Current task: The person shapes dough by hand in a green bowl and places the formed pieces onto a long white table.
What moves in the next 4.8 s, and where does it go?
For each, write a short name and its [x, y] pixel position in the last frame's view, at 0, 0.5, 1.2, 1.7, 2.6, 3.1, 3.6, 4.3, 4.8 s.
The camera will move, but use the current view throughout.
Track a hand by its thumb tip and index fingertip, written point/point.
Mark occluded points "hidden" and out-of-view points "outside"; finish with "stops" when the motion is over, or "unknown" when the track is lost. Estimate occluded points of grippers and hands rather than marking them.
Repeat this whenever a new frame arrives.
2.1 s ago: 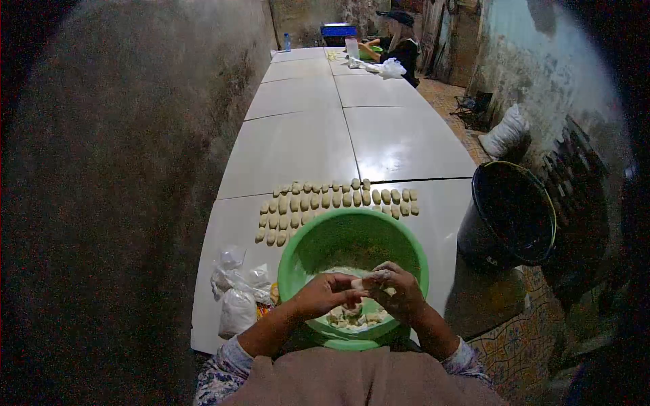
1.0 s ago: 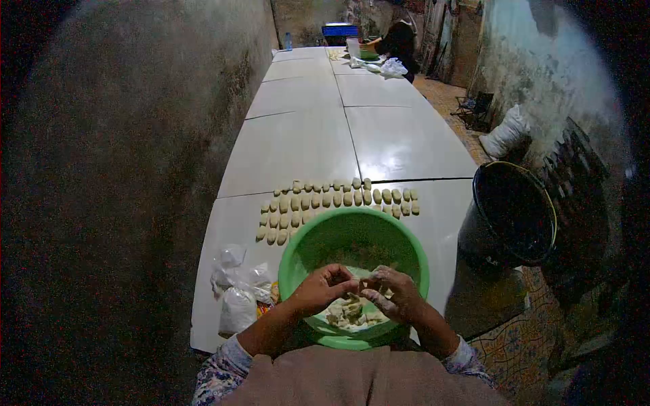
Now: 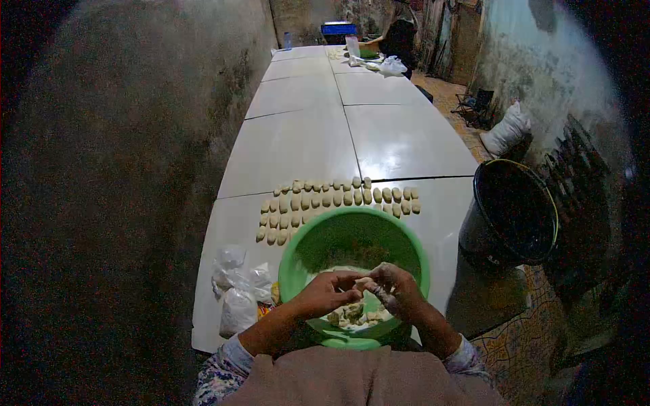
small dough piece: [363, 282] [366, 295] [356, 279] [354, 278] [354, 281] [351, 290] [354, 284] [357, 279] [359, 286]
left hand: [361, 286]/[364, 284] [364, 300]/[362, 300] [357, 282]/[359, 288] [350, 275]/[357, 280] [356, 282]/[359, 281] [356, 301]/[360, 291] [357, 288]/[351, 289] [356, 284]/[359, 281] [357, 289]/[359, 289]
right hand: [369, 283]/[371, 278] [365, 294]/[369, 293] [364, 302]/[365, 253] [359, 311]/[358, 255] [363, 297]/[356, 265] [364, 295]/[357, 284] [367, 291]/[364, 276] [368, 291]/[360, 270] [372, 286]/[366, 273]

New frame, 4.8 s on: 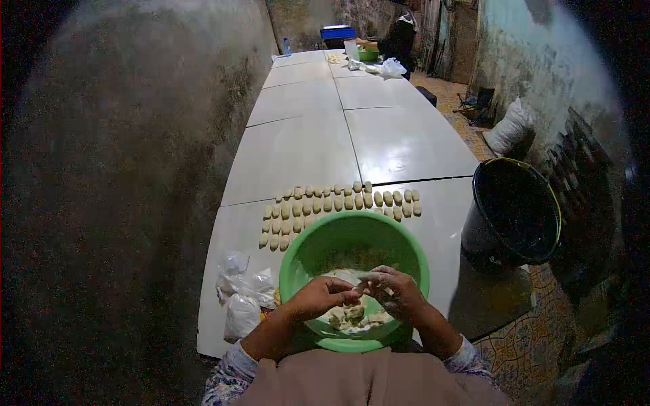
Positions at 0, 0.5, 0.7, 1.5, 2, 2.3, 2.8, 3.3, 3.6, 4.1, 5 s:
small dough piece: [357, 290] [358, 292] [358, 296] [355, 286] [354, 289] [356, 288] [356, 289] [354, 295] [354, 288] [355, 291] [395, 217]
left hand: [356, 293]/[358, 293] [357, 299]/[358, 297] [358, 304]/[360, 298] [358, 291]/[358, 294] [358, 292]/[358, 292] [353, 290]/[356, 286] [352, 293]/[352, 290] [355, 299]/[354, 292] [356, 296]/[355, 287] [355, 295]/[354, 282] [302, 284]/[284, 248]
right hand: [371, 289]/[364, 277] [366, 296]/[361, 286] [365, 299]/[360, 291] [357, 317]/[361, 258] [366, 289]/[364, 280] [368, 291]/[368, 283] [366, 290]/[365, 283] [362, 295]/[360, 290] [366, 284]/[363, 282] [365, 290]/[363, 288] [398, 210]/[394, 211]

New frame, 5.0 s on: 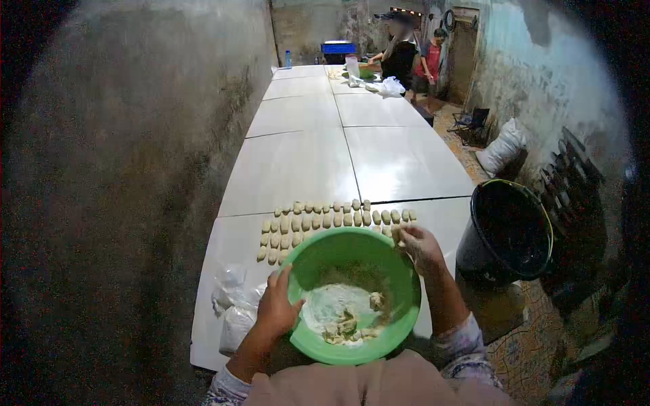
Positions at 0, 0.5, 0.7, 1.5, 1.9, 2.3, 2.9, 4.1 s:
small dough piece: [396, 235] [376, 199] [376, 203] stops
small dough piece: hidden hidden hidden hidden hidden hidden [350, 305] [353, 292]
left hand: [303, 299]/[287, 264] [300, 300]/[291, 271] [300, 297]/[292, 269] [320, 288]/[319, 256] [342, 303]/[340, 289] [343, 328]/[348, 320] [342, 307]/[346, 294] [350, 281]/[355, 279]
right hand: [400, 229]/[395, 230] [375, 190]/[377, 196] [380, 199]/[386, 199] [359, 280]/[359, 271] [367, 319]/[352, 313] [347, 337]/[346, 331] [358, 302]/[349, 291] [356, 289]/[357, 283]

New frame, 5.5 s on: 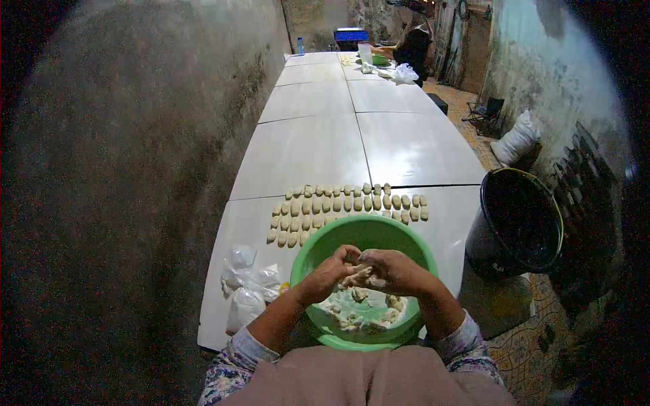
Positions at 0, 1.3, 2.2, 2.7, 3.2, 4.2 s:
small dough piece: [356, 273] [357, 269] [363, 281] [362, 287] [362, 292] [352, 270]
left hand: [354, 264]/[359, 256] [353, 269]/[359, 275] [364, 277]/[356, 288] [362, 285]/[347, 296] [361, 285]/[350, 297] [356, 273]/[356, 276]
right hand: [363, 280]/[359, 263] [365, 271]/[364, 262] [366, 286]/[366, 272] [371, 294]/[366, 286] [376, 297]/[372, 291] [368, 257]/[376, 260]

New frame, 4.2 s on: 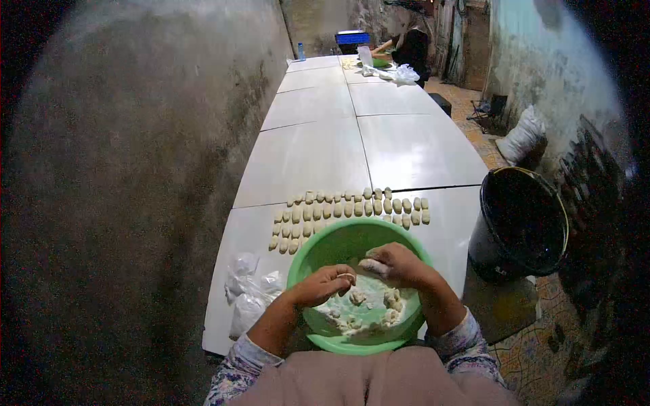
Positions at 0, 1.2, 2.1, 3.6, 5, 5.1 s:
left hand: [351, 280]/[352, 283] [353, 270]/[357, 276] [350, 274]/[344, 255] [346, 274]/[350, 262] [351, 275]/[359, 270] [351, 273]/[359, 272]
right hand: [363, 264]/[372, 266] [363, 265]/[352, 255] [358, 279]/[358, 268] [357, 273]/[356, 261] [361, 272]/[359, 264] [359, 281]/[357, 262]

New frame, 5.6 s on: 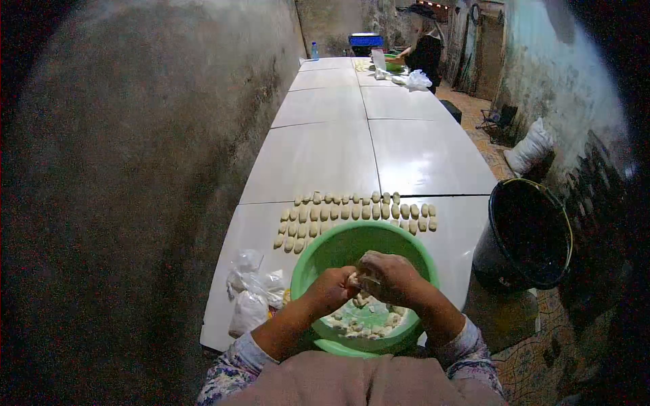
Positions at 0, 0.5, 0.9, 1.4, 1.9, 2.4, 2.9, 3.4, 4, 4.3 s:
left hand: [359, 283]/[360, 279] [353, 276]/[361, 271] [359, 276]/[359, 272] [354, 271]/[362, 279] [351, 269]/[354, 267] [350, 272]/[363, 277] [353, 280]/[357, 280] [353, 271]/[359, 282] [353, 270]/[361, 276] [357, 277]/[363, 287]
right hand: [360, 280]/[363, 266] [368, 267]/[367, 258] [364, 274]/[368, 265] [362, 275]/[360, 258] [365, 276]/[365, 267] [365, 274]/[369, 267] [364, 272]/[360, 257] [363, 273]/[360, 264] [359, 272]/[357, 264] [366, 270]/[361, 264]

